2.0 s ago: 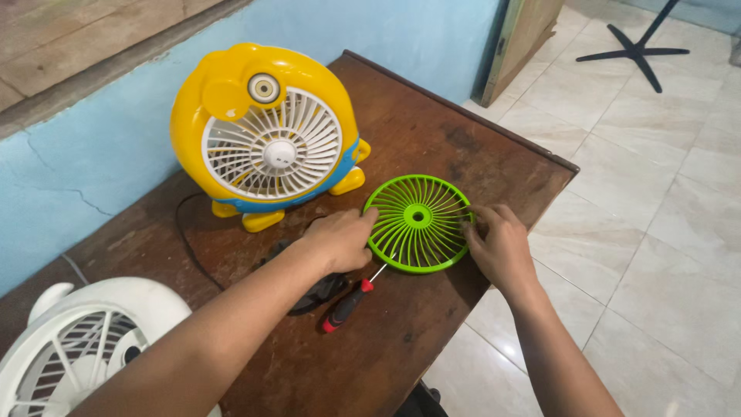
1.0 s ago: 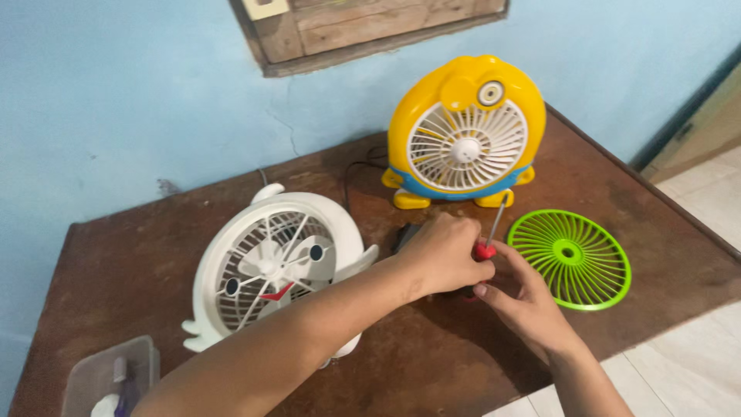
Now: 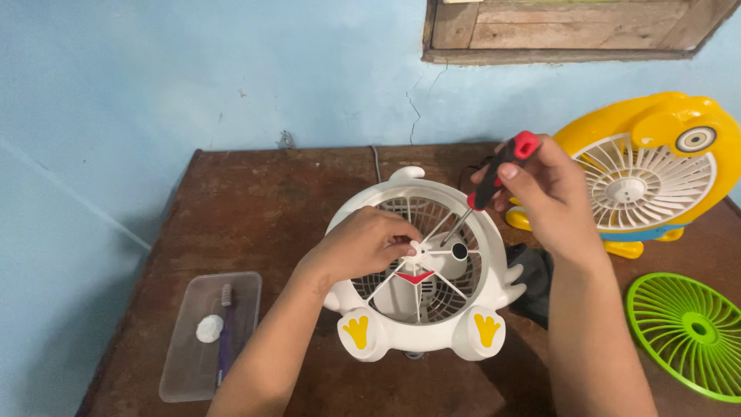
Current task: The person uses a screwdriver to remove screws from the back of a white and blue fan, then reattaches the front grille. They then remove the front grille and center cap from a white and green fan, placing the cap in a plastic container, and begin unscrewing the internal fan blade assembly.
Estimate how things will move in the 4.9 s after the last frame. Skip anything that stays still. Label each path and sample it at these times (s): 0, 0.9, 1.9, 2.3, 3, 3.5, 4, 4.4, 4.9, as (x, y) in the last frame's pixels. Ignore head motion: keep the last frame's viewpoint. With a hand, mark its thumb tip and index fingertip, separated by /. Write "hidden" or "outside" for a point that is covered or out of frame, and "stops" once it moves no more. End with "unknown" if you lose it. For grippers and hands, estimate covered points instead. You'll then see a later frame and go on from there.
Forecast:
red and black screwdriver: (490, 185) (455, 201) (455, 199) (446, 194) (446, 199) (445, 204) (440, 201) (444, 207) (451, 209)
left hand: (412, 253)/(417, 242) (431, 215)/(437, 195) (451, 209)/(458, 164) (453, 213)/(454, 159) (447, 226)/(446, 182) (448, 227)/(448, 173) (446, 224)/(451, 195) (455, 235)/(446, 195) (449, 232)/(450, 190)
right hand: (505, 169)/(504, 155) (462, 203)/(453, 182) (440, 228)/(434, 205) (437, 230)/(435, 213) (437, 236)/(436, 229) (433, 242)/(430, 236) (431, 243)/(431, 233) (432, 243)/(433, 231) (432, 251)/(428, 227)

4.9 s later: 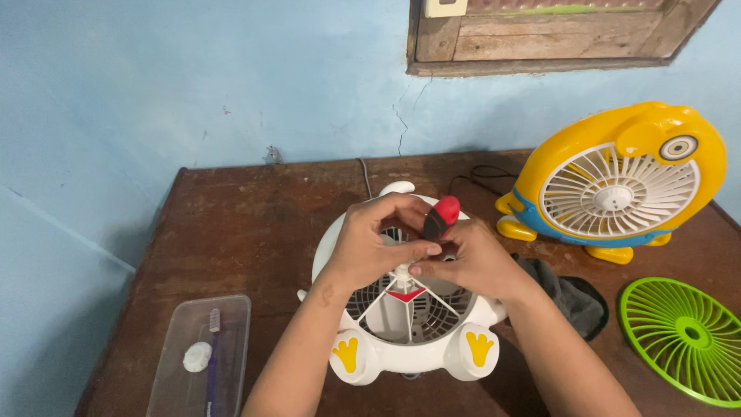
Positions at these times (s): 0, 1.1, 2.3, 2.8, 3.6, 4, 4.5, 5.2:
red and black screwdriver: (437, 226) (432, 215) (439, 213) (439, 211) (430, 217) (436, 212) (431, 211) (428, 224)
left hand: (435, 250)/(434, 208) (446, 242)/(432, 198) (439, 245)/(441, 203) (436, 240)/(437, 194) (439, 240)/(432, 188) (433, 237)/(431, 195) (435, 237)/(431, 194) (446, 254)/(439, 196)
right hand: (419, 269)/(414, 244) (427, 260)/(424, 250) (433, 253)/(424, 243) (433, 252)/(429, 249) (426, 254)/(424, 248) (428, 255)/(422, 248) (427, 253)/(426, 246) (435, 253)/(431, 248)

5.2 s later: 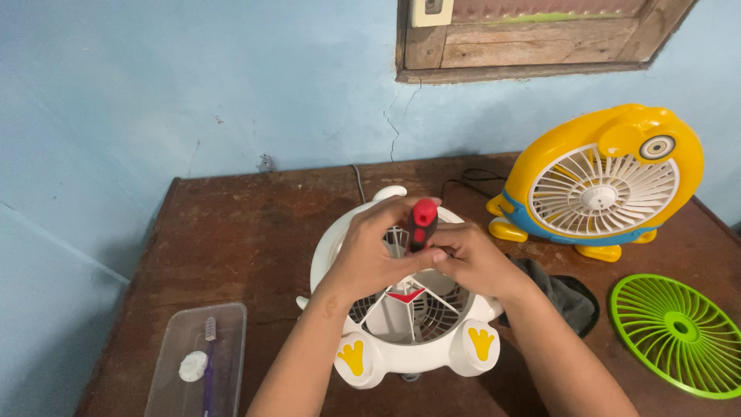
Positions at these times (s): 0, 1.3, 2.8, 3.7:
red and black screwdriver: (420, 231) (399, 205) (407, 217) (414, 227)
left hand: (438, 260)/(430, 203) (406, 229)/(397, 189) (405, 241)/(404, 203) (400, 251)/(407, 213)
right hand: (428, 259)/(424, 254) (415, 274)/(406, 246) (411, 277)/(398, 254) (405, 258)/(401, 249)

